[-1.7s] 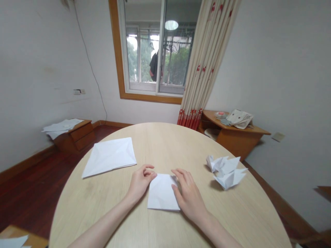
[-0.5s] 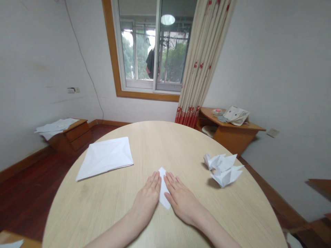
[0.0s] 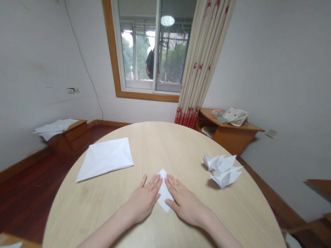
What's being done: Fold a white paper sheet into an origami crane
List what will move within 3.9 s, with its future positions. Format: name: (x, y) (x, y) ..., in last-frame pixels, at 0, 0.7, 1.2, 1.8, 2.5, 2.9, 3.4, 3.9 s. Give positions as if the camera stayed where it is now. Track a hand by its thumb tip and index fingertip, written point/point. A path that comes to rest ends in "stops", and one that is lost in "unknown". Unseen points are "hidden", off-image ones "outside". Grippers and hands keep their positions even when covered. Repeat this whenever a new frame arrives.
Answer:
left hand: (159, 194)/(165, 180) (162, 210)/(165, 179) (166, 207)/(165, 173) (164, 206)/(159, 165) (168, 207)/(165, 178) (165, 208)/(161, 182) (165, 208)/(160, 178) (164, 210)/(165, 180)
right hand: (166, 201)/(164, 180) (165, 208)/(162, 181) (165, 200)/(162, 183) (177, 180)/(172, 175) (176, 180)/(168, 178) (175, 181)/(167, 178) (176, 183)/(167, 179) (177, 185)/(165, 182)

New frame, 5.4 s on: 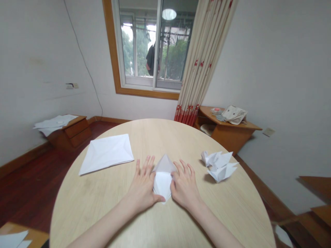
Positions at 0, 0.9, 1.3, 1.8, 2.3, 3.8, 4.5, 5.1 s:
left hand: (167, 199)/(157, 176) (158, 188)/(160, 173) (154, 183)/(162, 178) (146, 180)/(160, 177) (159, 179)/(156, 180) (161, 183)/(158, 174) (161, 182)/(164, 173) (158, 186)/(164, 176)
right hand: (172, 180)/(170, 176) (178, 179)/(174, 178) (178, 180)/(171, 177) (178, 180)/(170, 178) (176, 178)/(171, 178) (170, 180)/(167, 172) (168, 182)/(163, 171) (167, 182)/(161, 172)

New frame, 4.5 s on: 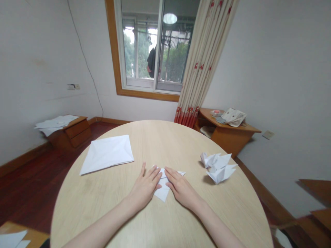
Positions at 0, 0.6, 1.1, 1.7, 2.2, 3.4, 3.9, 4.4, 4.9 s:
left hand: (161, 183)/(164, 174) (157, 187)/(164, 177) (162, 190)/(163, 176) (161, 190)/(164, 176) (160, 188)/(163, 180) (160, 180)/(161, 181) (160, 181)/(160, 180) (158, 183)/(160, 181) (157, 181)/(162, 179)
right hand: (168, 183)/(163, 172) (167, 183)/(161, 173) (165, 185)/(164, 172) (165, 186)/(165, 172) (165, 188)/(163, 175) (168, 180)/(165, 177) (167, 180)/(165, 178) (171, 184)/(165, 178) (170, 183)/(163, 177)

